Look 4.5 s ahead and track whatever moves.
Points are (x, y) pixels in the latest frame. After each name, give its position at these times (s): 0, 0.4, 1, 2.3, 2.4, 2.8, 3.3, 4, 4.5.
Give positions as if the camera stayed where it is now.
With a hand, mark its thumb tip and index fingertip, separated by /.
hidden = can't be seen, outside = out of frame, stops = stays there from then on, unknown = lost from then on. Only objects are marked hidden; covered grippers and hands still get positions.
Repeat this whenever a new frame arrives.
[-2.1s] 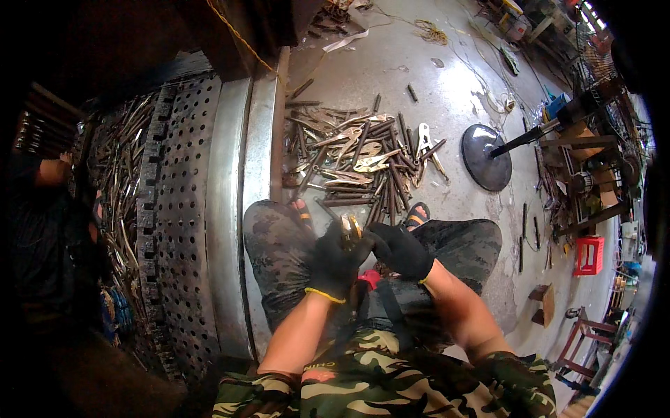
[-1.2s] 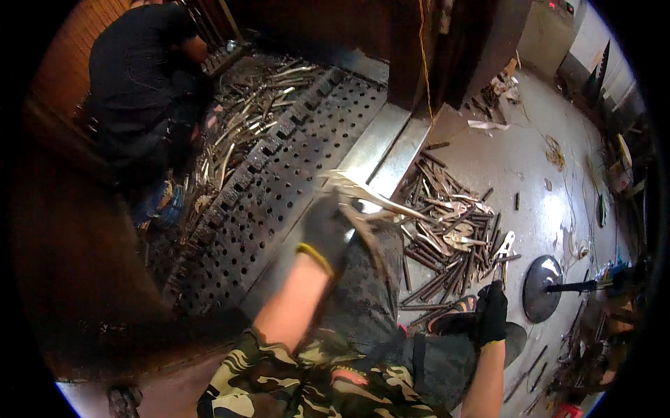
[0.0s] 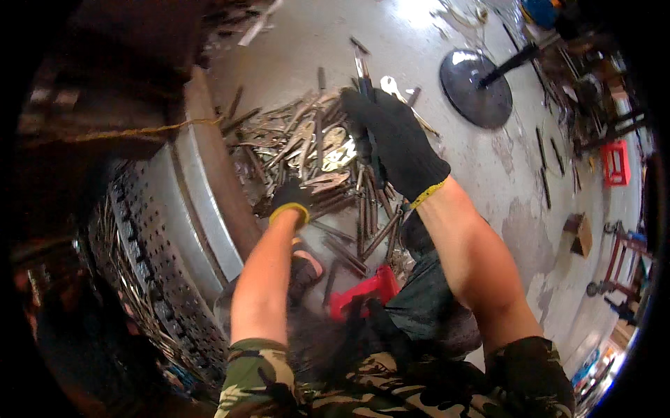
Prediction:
utility knife: (364, 86) (394, 67) (344, 156) (317, 327) (311, 299) (287, 286) (310, 280) (244, 258) (212, 244)
metal locking pliers: hidden (330, 186) (320, 197) (327, 326) (328, 317) (346, 324) (363, 336) (201, 239) (192, 237)
left hand: (311, 188)/(298, 181) (336, 199)/(330, 193) (334, 205)/(320, 198) (304, 289)/(306, 278) (319, 296)/(315, 284) (326, 286)/(316, 269) (355, 309)/(351, 287) (143, 220)/(167, 193) (143, 225)/(163, 198)
right hand: (349, 97)/(355, 124) (376, 94)/(374, 96) (325, 193)/(340, 168) (331, 347)/(329, 336) (316, 320)/(317, 301) (313, 308)/(305, 279) (332, 295)/(331, 282) (258, 221)/(253, 226) (308, 226)/(312, 222)

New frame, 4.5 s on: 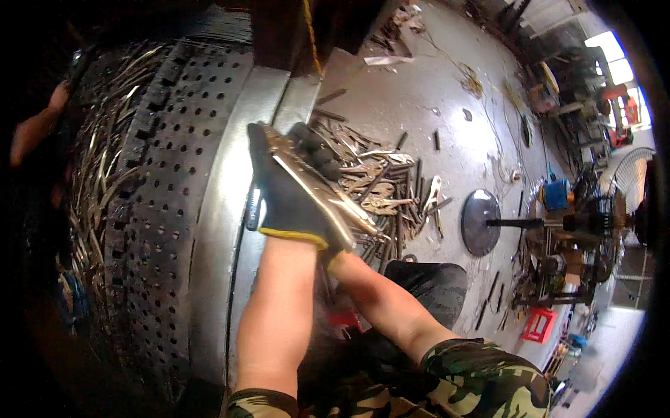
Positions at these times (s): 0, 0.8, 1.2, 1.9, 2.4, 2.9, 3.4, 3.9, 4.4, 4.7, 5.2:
metal locking pliers: (312, 186) (339, 189) (377, 201) (384, 251) (388, 244) (405, 240) (397, 225) (397, 220) (394, 220) (398, 236) (385, 280)
metal locking pliers: hidden hidden hidden (398, 206) (351, 196) (385, 213) (388, 212) (392, 210) (397, 214) (392, 219) (384, 214)
left hand: (264, 120)/(307, 121) (299, 126)/(322, 139) (344, 128)/(363, 147) (394, 181)/(411, 193) (399, 184)/(400, 180) (424, 244)/(415, 216) (421, 224)/(415, 203) (419, 226)/(417, 207) (414, 229)/(415, 208) (414, 251)/(414, 232) (409, 264)/(412, 242)
right hand: (318, 242)/(319, 241) (375, 212)/(375, 201) (385, 213)/(391, 208) (416, 263)/(423, 250) (386, 255)/(390, 228) (395, 277)/(391, 246) (406, 273)/(420, 238) (415, 268)/(426, 239) (422, 274)/(440, 237) (416, 274)/(431, 241) (414, 255)/(431, 237)

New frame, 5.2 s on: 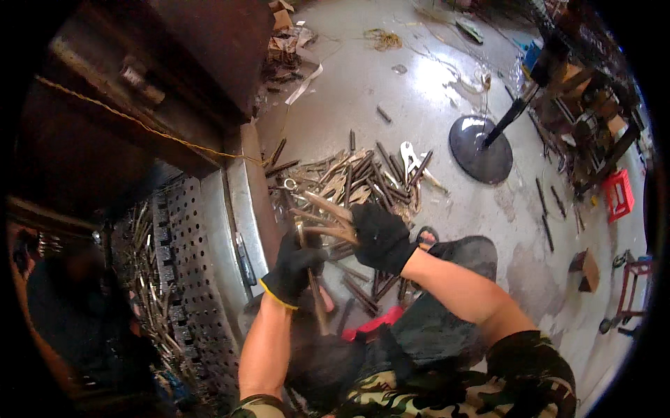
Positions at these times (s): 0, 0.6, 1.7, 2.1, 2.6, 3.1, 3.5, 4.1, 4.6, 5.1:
utility knife: (244, 259) (244, 259) (244, 259) (244, 259) (273, 271) (314, 287) (357, 300) hidden hidden hidden
metal locking pliers: (311, 274) (337, 334) (318, 319) (252, 271) (259, 244) (369, 320) (370, 343) (366, 337) (370, 322) (368, 324)
metal locking pliers: (330, 217) (343, 279) (339, 232) stops
left hand: (323, 252)/(325, 232) (337, 312)/(339, 300) (278, 266)/(294, 280) (185, 233)/(217, 214) (210, 219)/(233, 210) (350, 278)/(343, 258) (370, 323)/(351, 308) (366, 317)/(357, 304) (361, 300)/(345, 292) (356, 298)/(354, 289)
right hand: (352, 237)/(354, 214) (364, 315)/(357, 283) (341, 264)/(331, 229) (329, 236)/(326, 215) (330, 236)/(327, 211) (412, 256)/(410, 232) (373, 323)/(367, 316) (376, 315)/(365, 305) (366, 332)/(357, 308) (361, 299)/(362, 301)

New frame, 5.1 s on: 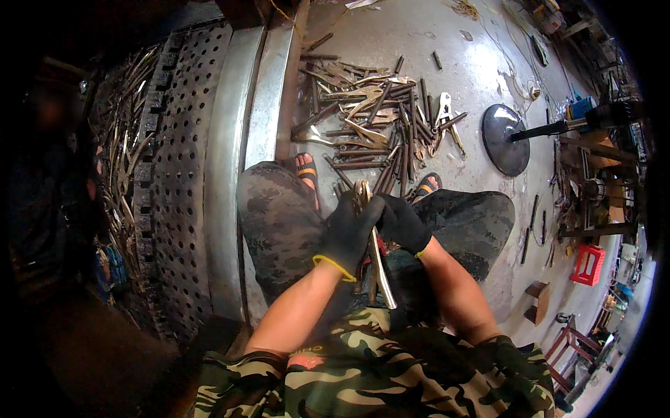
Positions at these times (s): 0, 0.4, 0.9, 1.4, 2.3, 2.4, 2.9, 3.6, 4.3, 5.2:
utility knife: hidden (383, 187) (378, 206) hidden hidden hidden hidden (383, 197) hidden (389, 201)
metal locking pliers: (373, 238) (375, 225) (346, 218) (362, 210) (366, 208) (365, 208) (369, 209) (372, 211) (369, 207) (375, 212)
left hand: (376, 202)/(368, 196) (368, 198)/(358, 187) (359, 212)/(349, 195) (386, 210)/(368, 201) (390, 207)/(366, 201) (389, 207)/(367, 201) (391, 210)/(370, 205) (394, 218)/(374, 205) (390, 207)/(373, 203) (397, 222)/(376, 209)
right hand: (376, 207)/(372, 211) (381, 214)/(381, 201) (390, 228)/(382, 213) (386, 210)/(384, 212) (389, 218)/(386, 213) (390, 215)/(387, 212) (391, 210)/(384, 213) (402, 217)/(389, 209) (392, 211)/(385, 208) (410, 223)/(399, 209)

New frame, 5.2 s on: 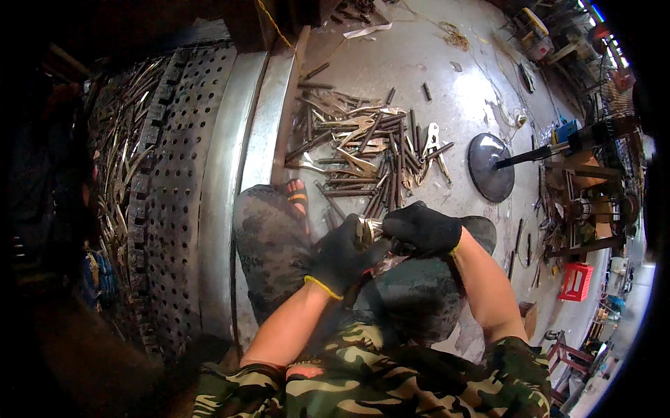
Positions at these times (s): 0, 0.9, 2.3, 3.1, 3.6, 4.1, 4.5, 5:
utility knife: (377, 227) hidden (380, 231) hidden hidden hidden (422, 203) (369, 225)
metal locking pliers: (364, 236) (367, 240) (367, 238) (367, 237) (368, 237) (364, 236) (354, 235) (361, 269)
left hand: (384, 245)/(365, 234) (385, 247)/(364, 237) (383, 249)/(373, 234) (387, 244)/(368, 235) (387, 242)/(367, 236) (384, 241)/(365, 235) (369, 234)/(361, 219) (369, 237)/(366, 221)
right hand: (397, 247)/(387, 234) (396, 256)/(382, 247) (392, 248)/(386, 241) (388, 259)/(379, 246) (386, 250)/(380, 243) (385, 259)/(376, 242) (419, 217)/(413, 219) (376, 243)/(372, 240)

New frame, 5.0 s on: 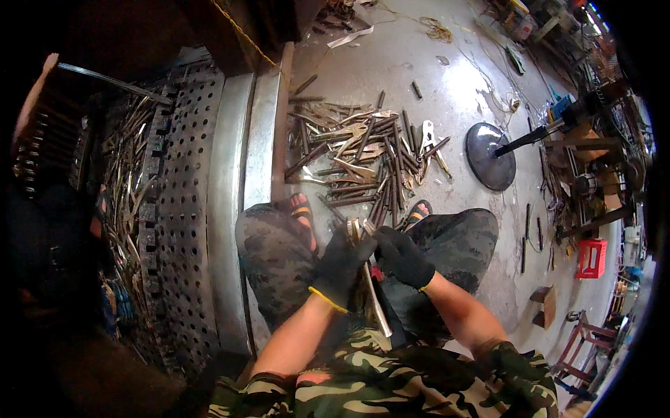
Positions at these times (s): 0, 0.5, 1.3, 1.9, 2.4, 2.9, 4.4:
utility knife: (371, 230) hidden hidden (427, 102) (467, 96) (460, 93) (357, 280)
metal locking pliers: (365, 274) (371, 268) (133, 249) hidden hidden hidden hidden
left hand: (370, 242)/(366, 226) (378, 238)/(373, 230) (119, 251)/(123, 242) (344, 153)/(338, 140) (336, 188)/(329, 182) (334, 204)/(325, 206) (342, 238)/(348, 242)
right hand: (379, 247)/(375, 244) (379, 242)/(375, 238) (412, 192)/(408, 179) (416, 102)/(410, 114) (460, 99)/(450, 107) (453, 96)/(443, 110) (358, 312)/(351, 292)

